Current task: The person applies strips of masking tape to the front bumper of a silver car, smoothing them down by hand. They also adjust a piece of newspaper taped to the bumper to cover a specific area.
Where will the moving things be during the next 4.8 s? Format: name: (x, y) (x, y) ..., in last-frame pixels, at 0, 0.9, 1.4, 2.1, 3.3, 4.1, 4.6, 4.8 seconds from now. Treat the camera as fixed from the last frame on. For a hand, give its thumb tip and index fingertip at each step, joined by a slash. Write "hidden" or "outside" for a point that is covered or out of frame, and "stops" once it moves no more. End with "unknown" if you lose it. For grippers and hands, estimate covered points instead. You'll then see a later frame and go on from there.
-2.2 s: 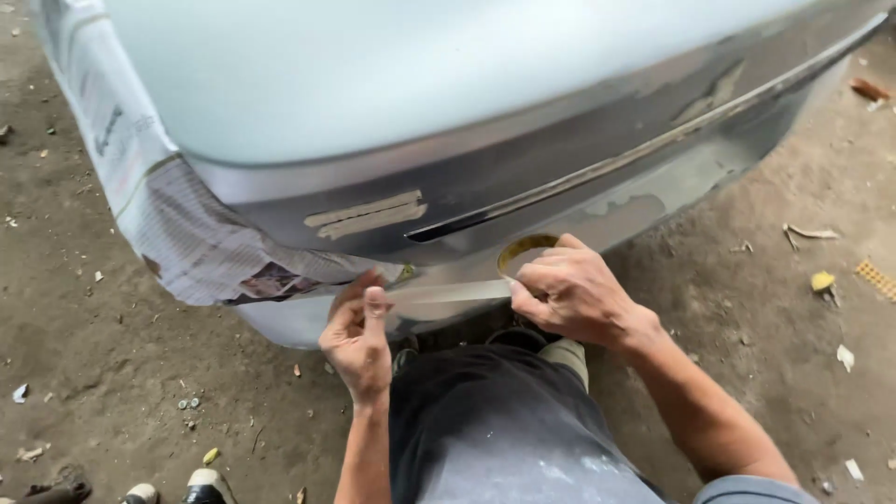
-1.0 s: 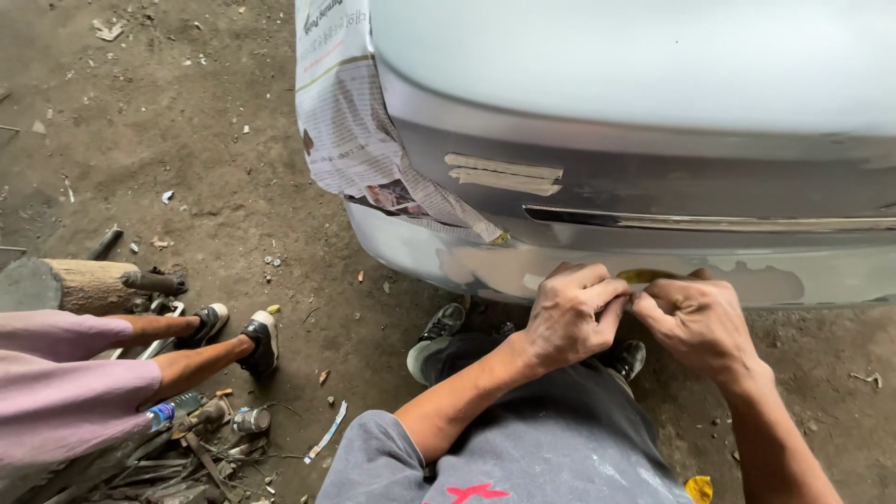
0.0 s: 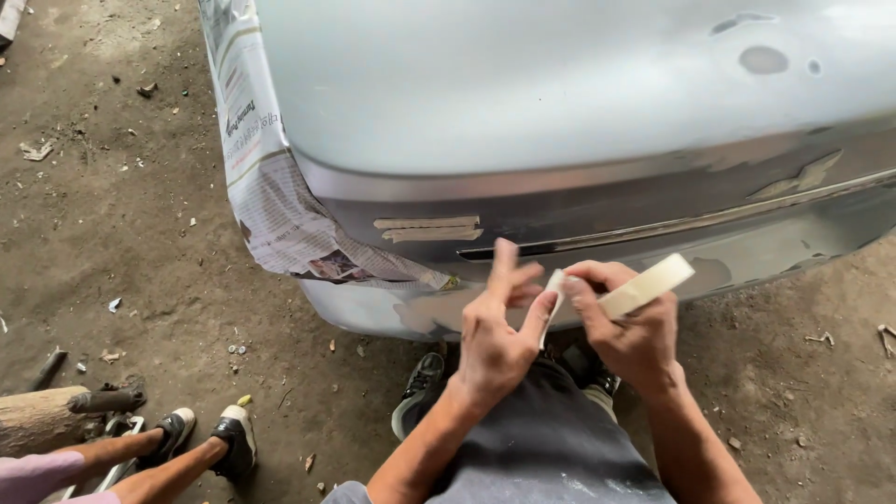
roll of masking tape: (645, 286) (620, 286) (620, 285) (636, 286) (629, 294) (611, 296) (616, 292) (622, 295)
narrow strip of masking tape: (552, 300) (565, 299) (558, 310) (555, 316) (561, 291) (547, 336) (551, 318) (556, 319)
left hand: (545, 294)/(542, 264) (558, 300)/(556, 294) (555, 309)/(554, 290) (558, 321)/(560, 293) (548, 298)/(549, 288) (549, 314)/(551, 303) (547, 308)/(549, 276) (548, 315)/(525, 255)
right hand: (572, 281)/(571, 274) (576, 289)/(565, 291) (574, 300)/(569, 284) (580, 307)/(579, 279) (565, 301)/(561, 294) (570, 307)/(569, 294) (560, 305)/(562, 285) (567, 313)/(569, 291)

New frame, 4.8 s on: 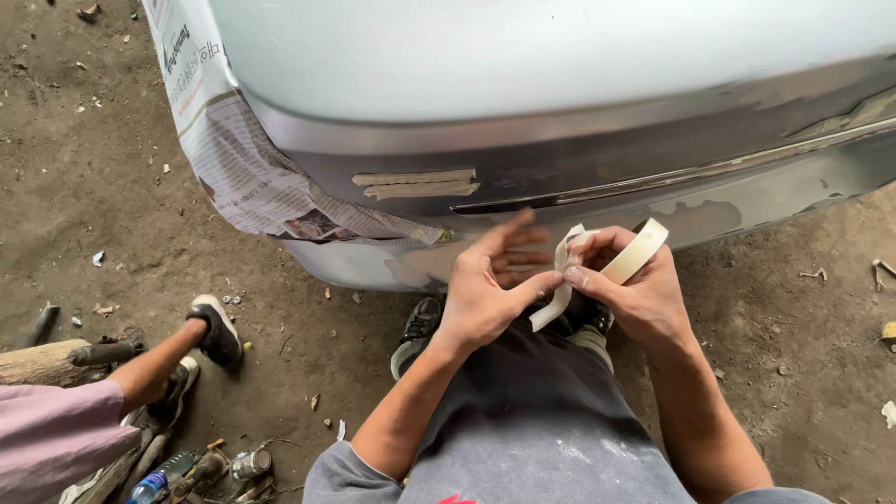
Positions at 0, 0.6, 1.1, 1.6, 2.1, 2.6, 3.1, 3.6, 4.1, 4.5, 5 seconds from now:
roll of masking tape: (634, 253) (658, 257) (614, 267) (616, 265) (617, 263) (639, 259) (617, 274) (615, 278) (613, 281) (621, 277) (613, 282)
narrow strip of masking tape: (560, 280) (552, 273) (559, 286) (563, 283) (557, 268) (564, 264) (558, 268) (556, 273) (547, 259) stops
left hand: (551, 277)/(526, 210) (546, 278)/(550, 269) (559, 273)/(559, 264) (555, 288)/(555, 278) (555, 298)/(536, 227) (547, 292)/(551, 281) (551, 288)/(556, 284) (556, 283)/(556, 278) (554, 291)/(555, 280) (555, 298)/(554, 276) (557, 302)/(552, 269)
right hand: (571, 273)/(575, 249) (587, 262)/(584, 238) (578, 265)/(570, 261) (582, 274)/(575, 258) (569, 283)/(573, 260) (583, 278)/(574, 265) (576, 286)/(567, 280) (577, 281)/(568, 277) (576, 286)/(574, 273) (570, 293)/(573, 272) (578, 293)/(580, 259)

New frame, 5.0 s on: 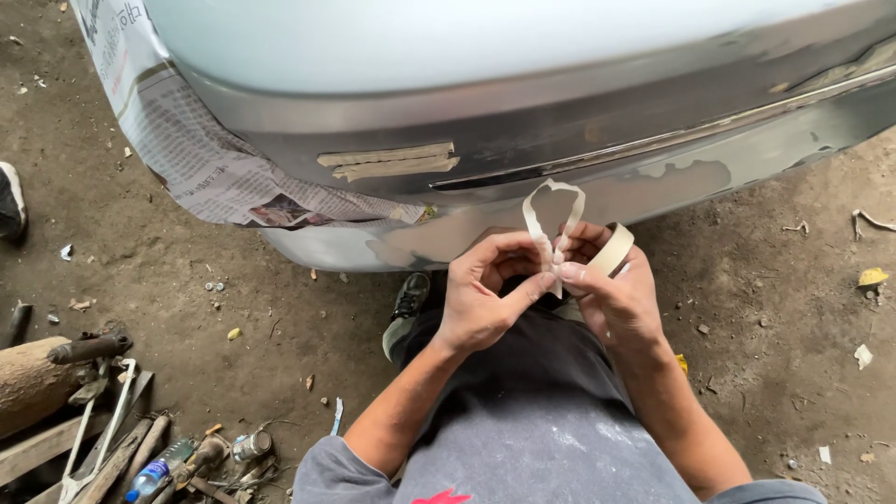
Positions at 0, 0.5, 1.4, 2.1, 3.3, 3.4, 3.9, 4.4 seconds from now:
roll of masking tape: (606, 255) (597, 265) (610, 259) (645, 221) (845, 165) (858, 155) (836, 181) (740, 219)
narrow strip of masking tape: (533, 227) (532, 232) (482, 225) (486, 249) (643, 77) (645, 75) (641, 108) (641, 108)
narrow strip of masking tape: (574, 220) (574, 230) (571, 253) (622, 233) (796, 142) (809, 137) (789, 149) (700, 175)
left hand: (548, 279)/(542, 244) (550, 286)/(538, 257) (515, 319)/(488, 276) (437, 224)/(477, 261) (630, 80)/(603, 150) (633, 77)/(601, 134) (579, 144)/(576, 180) (645, 244)/(641, 233)
right hand: (569, 268)/(571, 231) (569, 270)/(568, 233) (576, 271)/(584, 232) (628, 201)/(618, 214) (843, 169)/(798, 185) (875, 161)/(811, 176) (880, 160)/(785, 183) (759, 231)/(693, 190)

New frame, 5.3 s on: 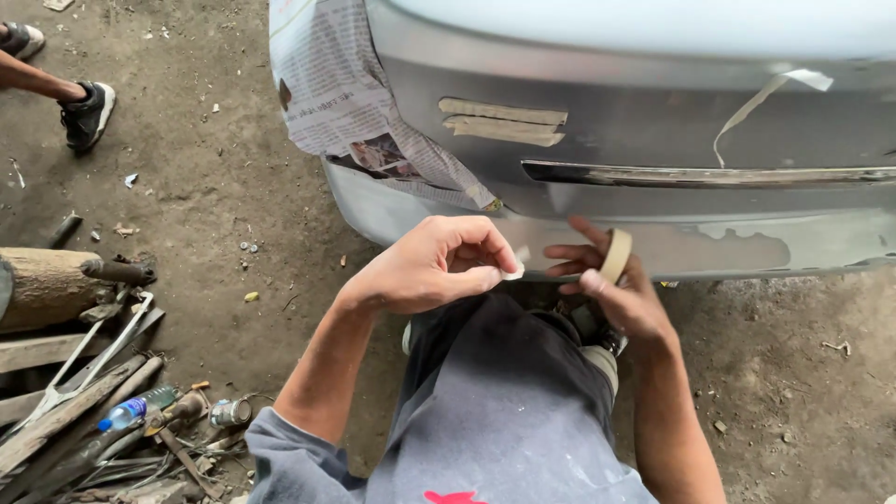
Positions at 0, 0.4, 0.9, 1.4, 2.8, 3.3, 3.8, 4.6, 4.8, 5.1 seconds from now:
roll of masking tape: (615, 259) (575, 264) (606, 215) (625, 138) (629, 131) (632, 135) (637, 127) (623, 135) stops
narrow strip of masking tape: (517, 265) (522, 272) (496, 217) (492, 113) hidden hidden hidden (490, 118) stops
left hand: (495, 278)/(509, 268) (467, 281)/(483, 274) (440, 229)/(446, 213) (438, 106)/(423, 91) (441, 95)/(439, 120) unknown
right hand: (589, 268)/(581, 217) (550, 280)/(553, 267) (555, 223)/(552, 221) (562, 132)/(560, 119) (565, 119)/(561, 125) (571, 112)/(590, 146) (573, 108)/(584, 134) (562, 117)/(560, 133) stops

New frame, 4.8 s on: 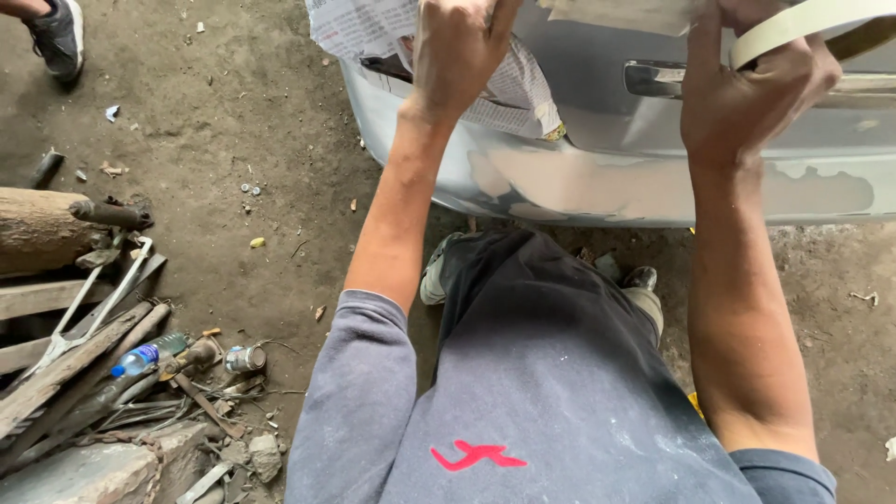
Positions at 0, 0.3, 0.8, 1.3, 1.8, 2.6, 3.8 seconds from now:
roll of masking tape: (815, 25) (821, 28) (812, 28) (816, 20) (814, 22) (811, 17) (815, 60)
narrow strip of masking tape: (613, 6) (620, 4) (620, 9) outside (623, 1) outside outside
left hand: outside/(501, 13) outside outside/(494, 1) (535, 0)/outside outside outside (679, 4)/outside
right hand: (720, 10)/(711, 27) (722, 13)/(710, 24) (724, 17)/(712, 30) (715, 2)/(716, 2) (725, 16)/(717, 14) (724, 14)/(715, 9) (706, 18)/outside

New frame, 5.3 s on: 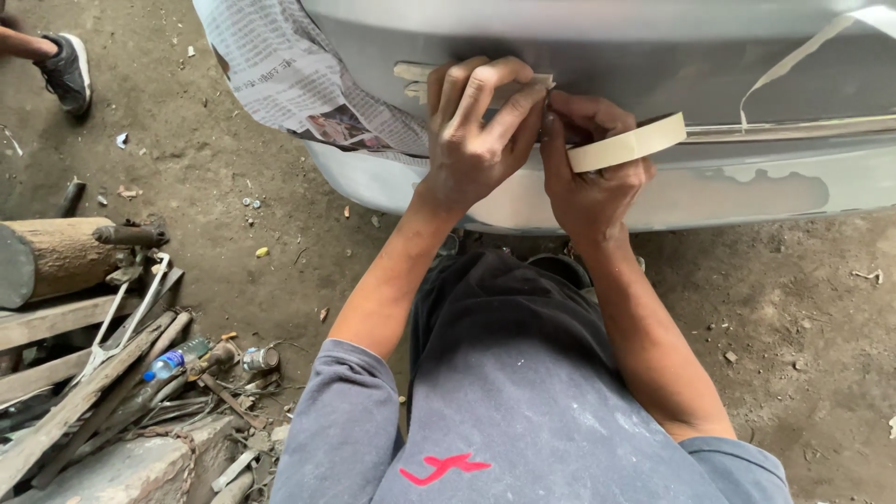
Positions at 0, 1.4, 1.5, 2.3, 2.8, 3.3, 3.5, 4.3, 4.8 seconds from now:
roll of masking tape: (627, 144) (648, 122) (651, 130) (647, 193) (601, 217) (605, 214) (611, 214) (655, 205) (641, 208)
narrow strip of masking tape: (510, 84) (489, 72) (478, 75) (501, 83) (465, 77) stops
left hand: (536, 94)/(538, 84) (532, 81)/(515, 78) (532, 86)/(511, 79) (551, 85)/(502, 64) (417, 75)/(344, 31) (383, 114)/(402, 75) (438, 99)/(442, 83) (517, 75)/(520, 95) (547, 72)/(528, 87)
right hand: (549, 113)/(573, 98) (569, 112)/(582, 79) (574, 117)/(588, 83) (580, 194)/(589, 170) (545, 224)/(545, 199) (553, 224)/(553, 200) (559, 225)/(560, 199) (600, 218)/(600, 193) (591, 227)/(591, 202)

